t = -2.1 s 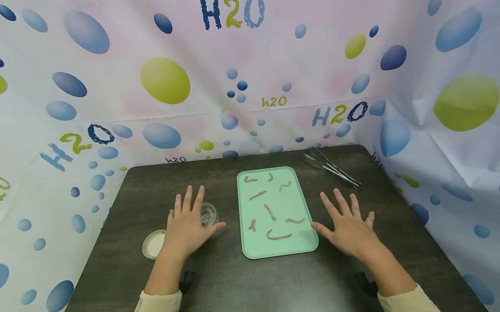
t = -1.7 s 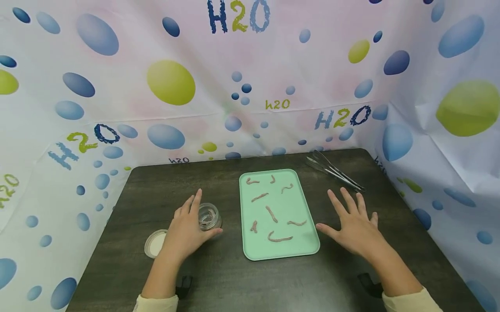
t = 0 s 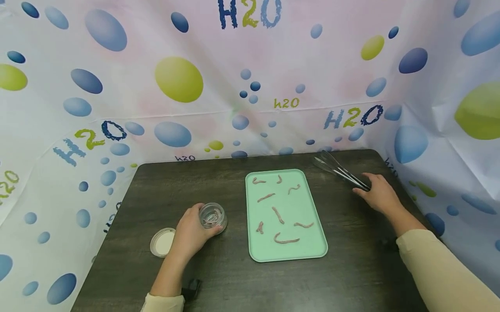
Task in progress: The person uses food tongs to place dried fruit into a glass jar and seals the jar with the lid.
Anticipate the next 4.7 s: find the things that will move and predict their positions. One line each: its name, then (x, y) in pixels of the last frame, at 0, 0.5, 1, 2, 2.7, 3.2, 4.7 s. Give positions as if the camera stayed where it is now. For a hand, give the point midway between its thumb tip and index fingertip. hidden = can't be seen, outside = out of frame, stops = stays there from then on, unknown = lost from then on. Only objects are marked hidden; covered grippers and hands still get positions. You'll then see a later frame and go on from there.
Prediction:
metal food tongs: (341, 172) (341, 171) (343, 169) (349, 167) (341, 168) (330, 177) (318, 188)
right hand: (360, 182) (359, 184) (361, 182) (365, 177) (357, 178) (347, 184) (336, 192)

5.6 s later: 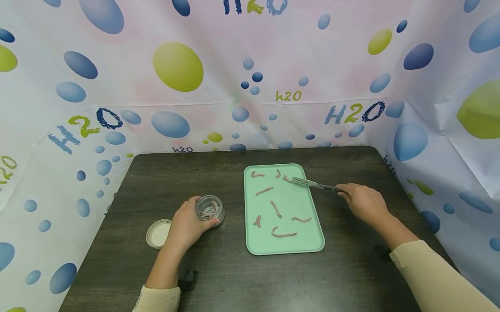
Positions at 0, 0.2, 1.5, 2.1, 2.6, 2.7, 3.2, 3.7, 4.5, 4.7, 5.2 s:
metal food tongs: (319, 185) (319, 185) (295, 182) (270, 190) (248, 200) (246, 201) (243, 201) (245, 197) (267, 179) (274, 178) (293, 185)
thin wavy dried fruit strip: (288, 180) (288, 180) (263, 179) (236, 189) (216, 201) (214, 202) (212, 204) hidden hidden hidden hidden
right hand: (337, 192) (337, 192) (317, 188) (292, 194) (272, 203) (269, 204) (264, 204) (264, 201) (284, 191) (292, 191) (307, 195)

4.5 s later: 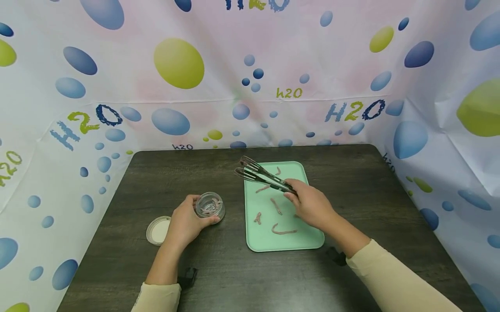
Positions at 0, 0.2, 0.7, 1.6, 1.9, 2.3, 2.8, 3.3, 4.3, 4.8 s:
metal food tongs: (267, 177) (275, 175) (293, 182) (304, 210) (303, 215) (302, 215) (302, 214) (303, 211) (266, 203) (246, 207)
straight dried fruit strip: (277, 205) (277, 205) (277, 205) (277, 205) (277, 205) (277, 205) (274, 205) (274, 202) (236, 196) (214, 202)
right hand: (284, 189) (293, 188) (307, 193) (319, 221) (318, 225) (319, 226) (320, 225) (321, 221) (286, 215) (266, 218)

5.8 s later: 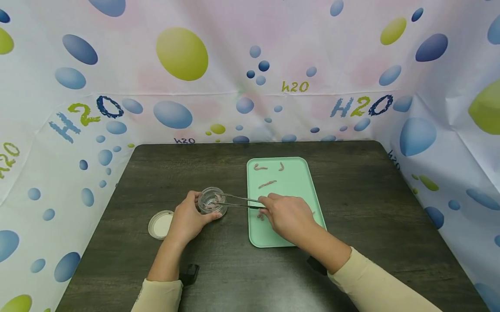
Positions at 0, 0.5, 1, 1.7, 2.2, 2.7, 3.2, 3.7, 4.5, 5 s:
metal food tongs: (243, 202) (251, 193) (273, 187) (312, 204) (322, 212) (326, 219) (326, 218) (326, 215) (322, 200) (311, 195)
wavy dried fruit strip: (304, 212) (304, 212) (304, 212) (304, 212) (304, 212) (304, 212) (302, 213) (302, 209) (299, 191) (287, 185)
right hand: (260, 210) (266, 202) (289, 200) (327, 214) (337, 223) (340, 228) (342, 229) (342, 227) (339, 213) (328, 205)

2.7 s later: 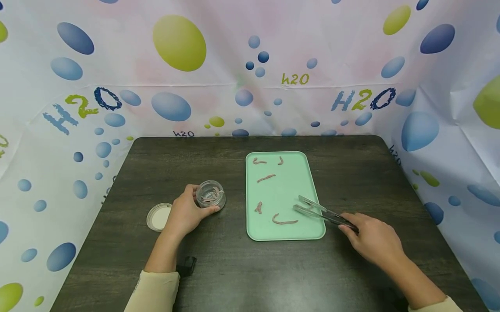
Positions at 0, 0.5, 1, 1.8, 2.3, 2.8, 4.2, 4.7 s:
metal food tongs: (325, 214) (324, 214) (324, 211) (321, 195) (310, 190) (271, 182) (235, 187) (248, 178)
wavy dried fruit strip: (302, 207) (301, 208) (301, 203) (298, 185) (286, 180) (245, 173) (210, 184) hidden
right hand: (339, 223) (341, 224) (340, 222) (337, 208) (326, 201) (289, 191) (250, 195) (261, 187)

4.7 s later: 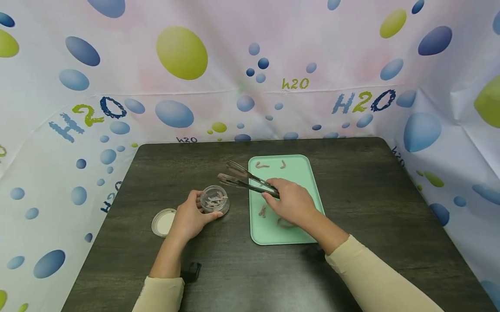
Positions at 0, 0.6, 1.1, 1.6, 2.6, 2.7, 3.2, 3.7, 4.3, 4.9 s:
metal food tongs: (251, 181) (267, 172) (281, 166) (291, 167) (297, 172) (297, 173) (298, 171) (300, 171) (303, 172) (297, 170)
right hand: (263, 190) (278, 181) (292, 177) (302, 178) (307, 181) (307, 181) (308, 180) (310, 180) (313, 181) (308, 180)

